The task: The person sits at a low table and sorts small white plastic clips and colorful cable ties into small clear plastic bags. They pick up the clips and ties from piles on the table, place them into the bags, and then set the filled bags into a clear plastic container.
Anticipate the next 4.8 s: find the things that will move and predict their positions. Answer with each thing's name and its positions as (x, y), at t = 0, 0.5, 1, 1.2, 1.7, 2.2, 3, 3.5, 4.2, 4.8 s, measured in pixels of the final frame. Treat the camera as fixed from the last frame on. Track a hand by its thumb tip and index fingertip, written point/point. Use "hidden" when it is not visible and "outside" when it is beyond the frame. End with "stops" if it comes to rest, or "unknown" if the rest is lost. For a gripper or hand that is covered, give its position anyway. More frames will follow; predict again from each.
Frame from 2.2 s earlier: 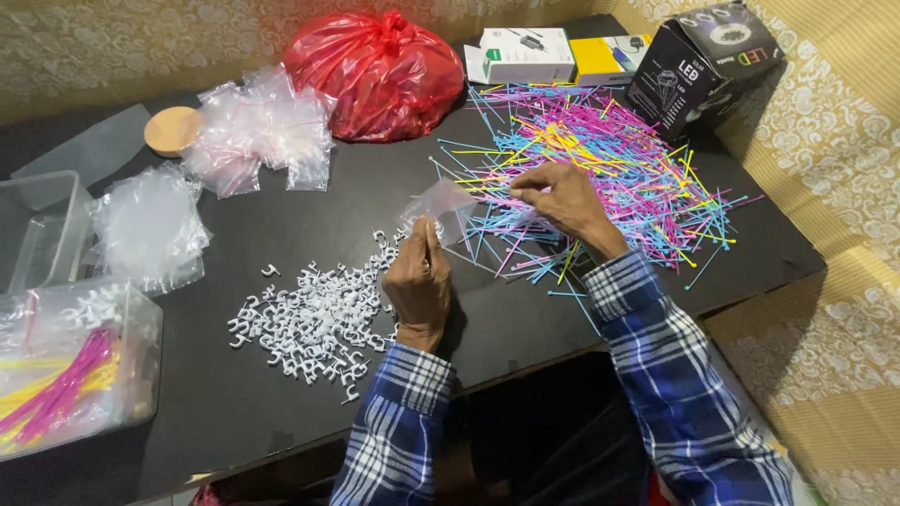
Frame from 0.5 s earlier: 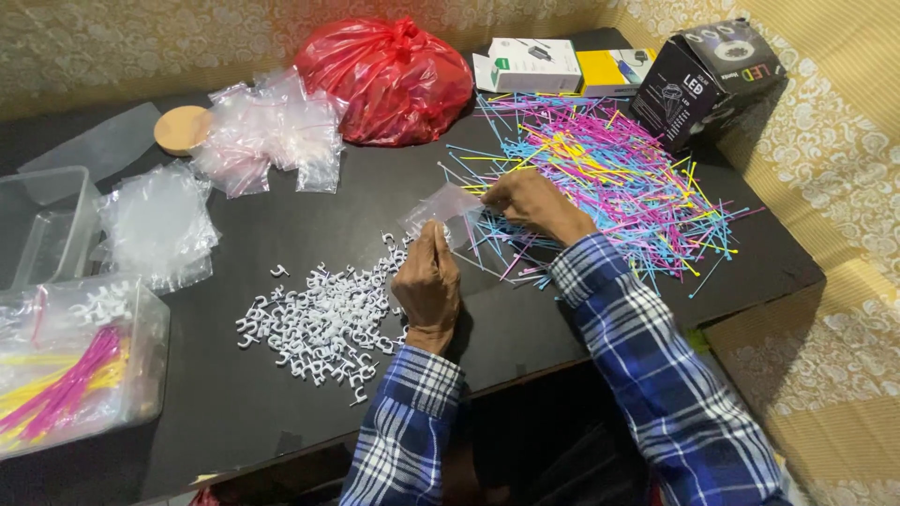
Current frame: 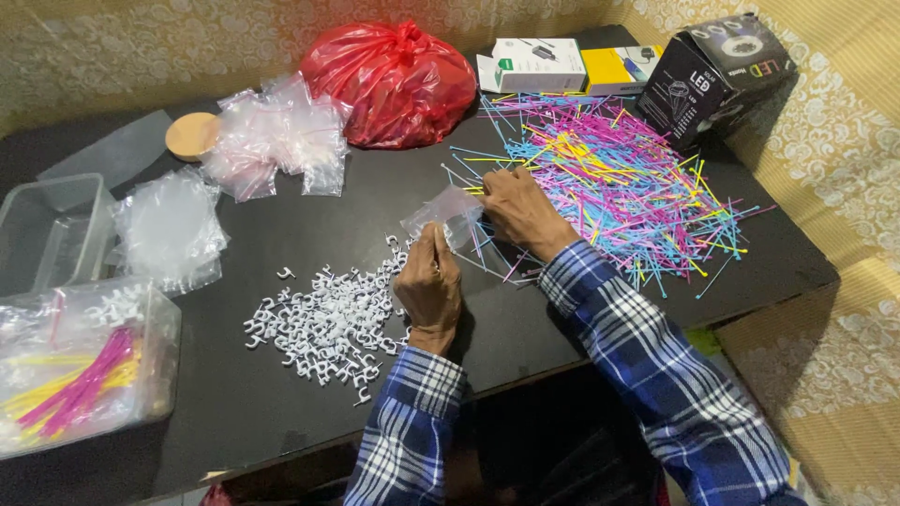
small clear plastic bag: (443, 215) (443, 213) (452, 210) (454, 209) (454, 214) (424, 211) (407, 222) (404, 224) (390, 228) (401, 227)
small bunch of blue cable ties: hidden (526, 174) (518, 157) (481, 168) (464, 211) (428, 211) (410, 222) (407, 224) (393, 226) (404, 224)
left hand: (438, 230)/(436, 228) (433, 229)/(432, 225) (435, 210)/(444, 223) (438, 202)/(446, 214) (438, 201)/(442, 218) (398, 209)/(410, 220) (384, 224)/(393, 230) (379, 225)/(389, 231) (366, 231)/(377, 239) (377, 230)/(387, 235)
right hand: (489, 211)/(489, 207) (521, 179)/(515, 164) (497, 180)/(500, 168) (459, 202)/(460, 188) (473, 209)/(469, 205) (487, 198)/(486, 193) (493, 192)/(490, 184) (470, 204)/(453, 195) (459, 200)/(452, 192) (467, 192)/(471, 186)

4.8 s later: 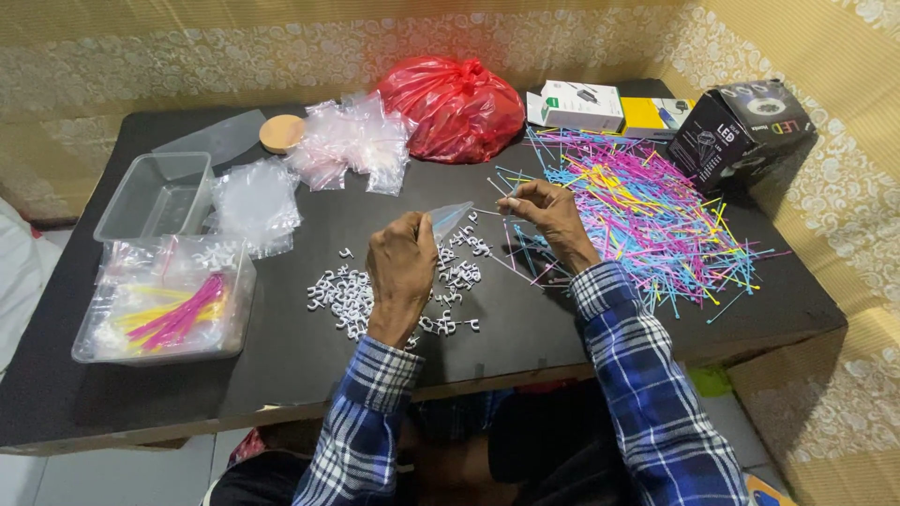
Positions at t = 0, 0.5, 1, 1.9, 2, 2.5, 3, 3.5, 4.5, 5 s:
small clear plastic bag: (446, 222) (447, 223) (453, 218) (459, 220) (459, 219) (450, 219) (460, 219) (465, 219) (466, 222) (458, 223)
small bunch of blue cable ties: (449, 221) (450, 222) (455, 218) (462, 220) (462, 218) (452, 219) (461, 219) (466, 219) (467, 222) (460, 223)
small bunch of blue cable ties: (512, 205) (507, 226) (522, 179) (515, 224) (514, 227) (536, 207) (567, 178) (562, 189) (572, 190) hidden
left hand: (426, 222)/(433, 228) (426, 224)/(434, 232) (436, 216)/(443, 228) (443, 219)/(451, 226) (443, 218)/(452, 225) (435, 219)/(442, 227) (442, 218)/(450, 224) (449, 219)/(458, 225) (449, 221)/(456, 227) (441, 221)/(450, 228)
right hand: (505, 201)/(509, 197) (501, 221)/(501, 216) (504, 188)/(511, 180) (519, 235)/(522, 229) (513, 237)/(522, 231) (533, 216)/(531, 208) (560, 182)/(569, 177) (557, 172)/(559, 162) (574, 192)/(569, 183) (549, 219)/(534, 212)

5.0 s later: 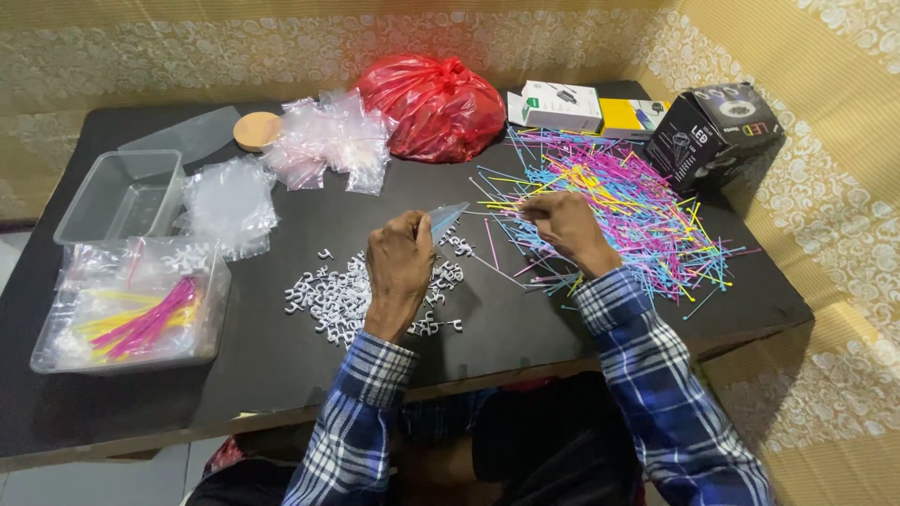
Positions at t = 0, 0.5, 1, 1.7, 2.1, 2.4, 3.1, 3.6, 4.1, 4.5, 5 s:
small clear plastic bag: (443, 222) (439, 223) (444, 222) (442, 225) (454, 225) (456, 224) (454, 228) (461, 223) (461, 226) (453, 226) (442, 223)
small bunch of blue cable ties: hidden hidden hidden (514, 218) (545, 192) (553, 186) (473, 204) hidden hidden hidden hidden
left hand: (426, 221)/(434, 227) (422, 222)/(429, 229) (427, 224)/(436, 230) (425, 226)/(434, 232) (438, 223)/(447, 230) (440, 224)/(448, 229) (441, 218)/(449, 224) (445, 220)/(453, 224) (444, 224)/(452, 227) (434, 225)/(445, 228) (425, 222)/(436, 225)
right hand: (533, 218)/(518, 211) (507, 228)/(512, 228) (524, 223)/(519, 219) (519, 223)/(517, 217) (539, 205)/(543, 194) (549, 192)/(553, 186) (464, 222)/(461, 215) (527, 232)/(521, 227) (525, 231)/(525, 228) (508, 231)/(506, 229) (518, 191)/(516, 188)

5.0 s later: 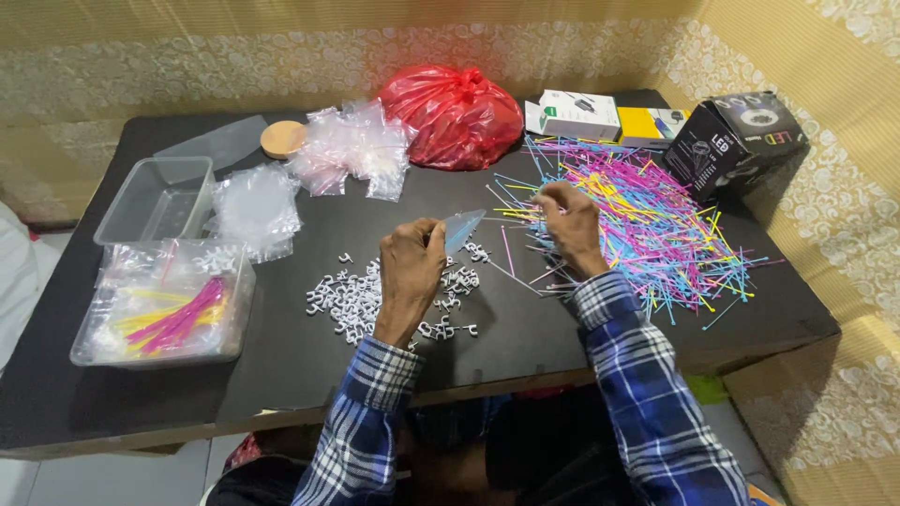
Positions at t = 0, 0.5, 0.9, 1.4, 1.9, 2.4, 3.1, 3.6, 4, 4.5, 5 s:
small clear plastic bag: (458, 231) (477, 236) (474, 240) (477, 246) (495, 243) (507, 244) (499, 243) stops
small bunch of blue cable ties: (541, 193) (485, 223) (475, 231) (477, 242) hidden hidden hidden hidden hidden hidden hidden
small bunch of blue cable ties: hidden hidden hidden hidden hidden hidden hidden hidden hidden (558, 220) (577, 189)
left hand: (442, 229)/(453, 232) (462, 226)/(467, 231) (463, 231)/(468, 237) (465, 231)/(471, 237) (480, 234)/(485, 238) (493, 238)/(497, 243) (486, 235)/(491, 238) stops
right hand: (535, 199)/(533, 197) (492, 219)/(489, 215) (501, 220)/(475, 221) (488, 225)/(478, 222) (586, 229)/(588, 219) (588, 224)/(584, 219) (616, 231)/(607, 209) (533, 259)/(539, 250) (556, 241)/(552, 233) (550, 227)/(548, 220) (573, 201)/(569, 192)

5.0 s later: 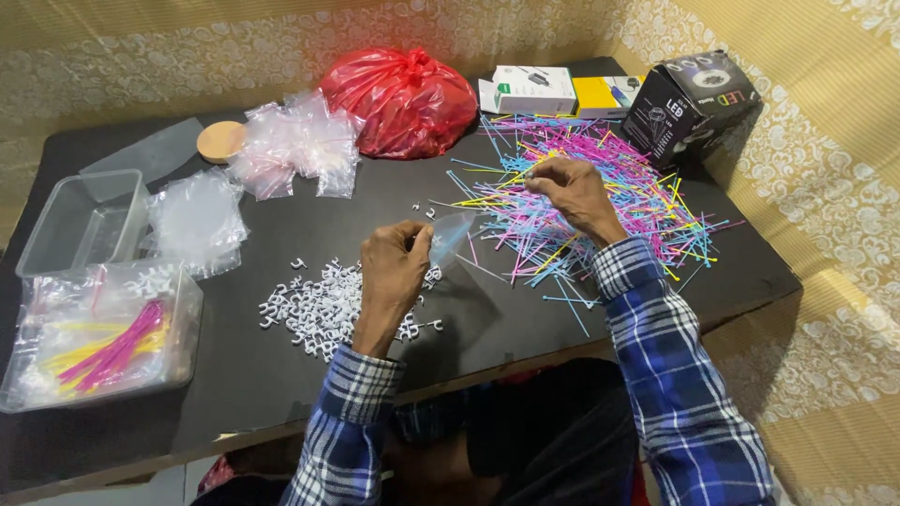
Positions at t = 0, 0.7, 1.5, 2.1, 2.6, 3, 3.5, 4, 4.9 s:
small bunch of blue cable ties: (532, 173) (498, 195) (451, 227) (452, 237) hidden hidden hidden hidden hidden
right hand: (528, 186)/(524, 177) (505, 230)/(497, 222) (475, 212)/(465, 205) (467, 215)/(456, 214) (467, 203)/(452, 195) (525, 242)/(526, 229) (543, 214)/(540, 209) (512, 247)/(525, 243) (528, 216)/(528, 211)

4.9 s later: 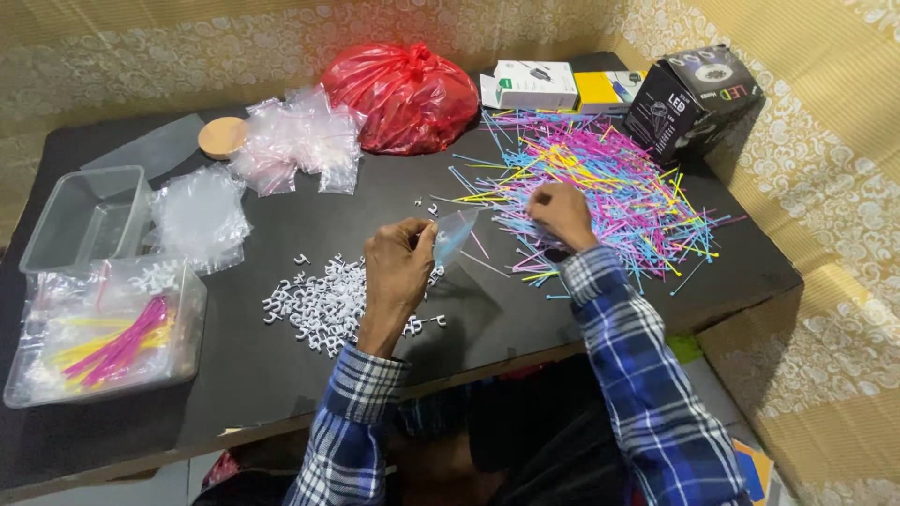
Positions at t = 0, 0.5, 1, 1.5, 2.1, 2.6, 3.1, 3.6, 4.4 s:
small clear plastic bag: (451, 238) (455, 239) (460, 237) (454, 251) (450, 263) (460, 251) stops
small bunch of blue cable ties: hidden (533, 196) (475, 220) (454, 252) hidden hidden hidden hidden hidden
right hand: (529, 210)/(530, 206) (529, 191)/(533, 191) (501, 209)/(487, 201) (446, 237)/(440, 226) (453, 241)/(444, 242) (475, 219)/(463, 222) (562, 268)/(560, 257) (552, 238)/(545, 230) (525, 258)/(521, 247)

